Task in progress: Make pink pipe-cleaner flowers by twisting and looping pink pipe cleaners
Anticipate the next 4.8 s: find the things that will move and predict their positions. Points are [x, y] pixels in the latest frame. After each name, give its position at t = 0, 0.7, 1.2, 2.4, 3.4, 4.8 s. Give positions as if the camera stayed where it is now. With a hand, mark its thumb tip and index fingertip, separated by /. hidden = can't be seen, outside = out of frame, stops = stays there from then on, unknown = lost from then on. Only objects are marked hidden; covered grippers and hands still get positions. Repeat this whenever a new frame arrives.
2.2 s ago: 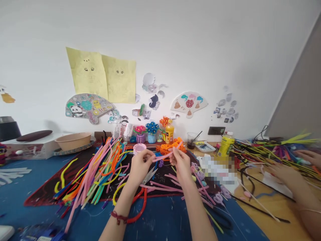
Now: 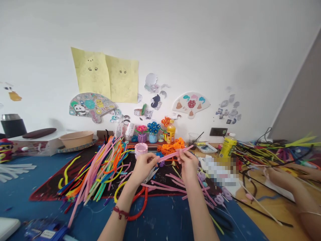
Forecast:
bunch of pink pipe cleaners: [173, 155] [176, 151] [179, 152] [169, 152] [160, 165] [156, 160]
single pink pipe cleaner: hidden [175, 177] [168, 164] hidden hidden hidden
left hand: [161, 157]/[159, 165] [170, 176]/[171, 176] [157, 158]/[157, 165] [157, 155]/[156, 160] [164, 164]/[159, 171] [157, 152]/[155, 159]
right hand: [177, 149]/[177, 151] [187, 148]/[187, 149] [191, 148]/[190, 149] [175, 147]/[174, 152] [162, 157]/[158, 160] [156, 162]/[158, 161]

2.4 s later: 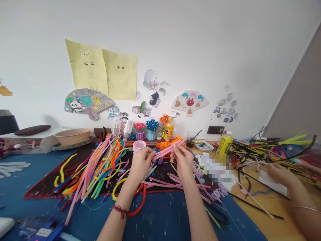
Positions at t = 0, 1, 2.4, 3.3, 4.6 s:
bunch of pink pipe cleaners: [167, 150] [159, 162] [154, 157] [155, 157] [156, 162]
left hand: [155, 152]/[155, 157] [163, 161]/[157, 169] [155, 150]/[154, 156] [155, 149]/[154, 156] [158, 151]/[155, 159]
right hand: [174, 145]/[173, 150] [160, 155]/[156, 158] [154, 159]/[156, 159] [153, 160]/[153, 161] [154, 161]/[153, 169]

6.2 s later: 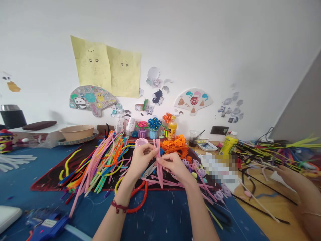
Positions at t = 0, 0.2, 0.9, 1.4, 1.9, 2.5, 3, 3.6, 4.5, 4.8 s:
bunch of pink pipe cleaners: [159, 162] [159, 163] [160, 163] [159, 164] [159, 164] [158, 167] [159, 168] [154, 161] [167, 167] [170, 169]
left hand: [161, 149]/[157, 154] [161, 149]/[159, 155] [161, 150]/[159, 157] [161, 150]/[157, 158] [162, 151]/[157, 158] [163, 152]/[157, 161] [163, 152]/[158, 161] [153, 146]/[149, 155] [161, 160]/[164, 158] [164, 161]/[167, 158]
right hand: [156, 158]/[157, 168] [157, 159]/[156, 169] [156, 161]/[160, 171] [156, 162]/[158, 172] [156, 162]/[157, 172] [152, 167]/[154, 174] [152, 167]/[155, 176] [153, 167]/[157, 178] [163, 170]/[166, 173] [165, 170]/[171, 171]

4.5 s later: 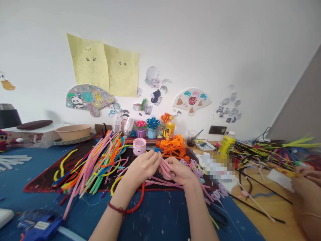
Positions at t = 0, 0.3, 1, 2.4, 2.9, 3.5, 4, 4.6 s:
bunch of pink pipe cleaners: [164, 167] [167, 169] [165, 171] [165, 170] [162, 172] [162, 175] [159, 173] [159, 175]
left hand: [158, 160]/[161, 158] [161, 162]/[164, 158] [161, 162]/[162, 163] [159, 163]/[163, 160] [158, 162]/[160, 164] [158, 163]/[159, 166] [153, 158]/[153, 164] [157, 162]/[151, 172]
right hand: [159, 171]/[163, 174] [162, 170]/[168, 172] [163, 167]/[168, 176] [160, 168]/[168, 173] [161, 168]/[169, 175] [157, 174]/[163, 178] [155, 179]/[158, 184] [155, 182]/[159, 186]

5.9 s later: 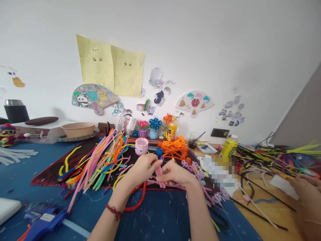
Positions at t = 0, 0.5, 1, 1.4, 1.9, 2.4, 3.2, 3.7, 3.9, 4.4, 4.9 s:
bunch of pink pipe cleaners: [160, 174] [159, 174] [160, 173] [160, 170] [173, 151] [174, 151] [170, 153] [166, 161] [164, 161] [160, 152] [163, 151]
short purple pipe cleaner: hidden hidden hidden hidden [169, 182] [157, 154] [157, 148] [159, 153] [158, 153] [157, 156] [158, 156]
left hand: [161, 160]/[156, 169] [159, 162]/[158, 169] [161, 159]/[159, 166] [160, 156]/[158, 161] [164, 177]/[163, 180] [147, 154]/[150, 156] [146, 149]/[150, 151] [152, 153]/[154, 156] [154, 154]/[154, 158] [154, 157]/[157, 161] [156, 160]/[158, 164]
right hand: [155, 181]/[160, 186] [154, 181]/[162, 184] [155, 176]/[162, 181] [156, 166]/[162, 173] [171, 148]/[174, 157] [172, 148]/[175, 157] [168, 151]/[171, 160] [162, 157]/[168, 167] [161, 156]/[163, 162] [160, 153]/[157, 156] [163, 150]/[160, 154]

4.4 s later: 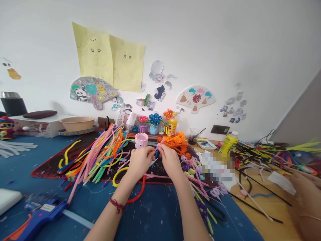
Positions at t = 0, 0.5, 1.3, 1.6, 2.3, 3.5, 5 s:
short purple pipe cleaner: [156, 151] [158, 151] [157, 148] [156, 147] [155, 144] [153, 143] [153, 142]
left hand: [153, 152]/[157, 155] [156, 155]/[157, 159] [155, 150]/[160, 145] [157, 148]/[158, 148] [156, 145]/[155, 153] [155, 142]/[154, 148] [155, 144]/[154, 147]
right hand: [159, 148]/[156, 151] [163, 145]/[160, 149] [158, 149]/[156, 149] [158, 149]/[154, 149] [155, 149]/[151, 145] [156, 148]/[152, 142] [157, 146]/[154, 144]

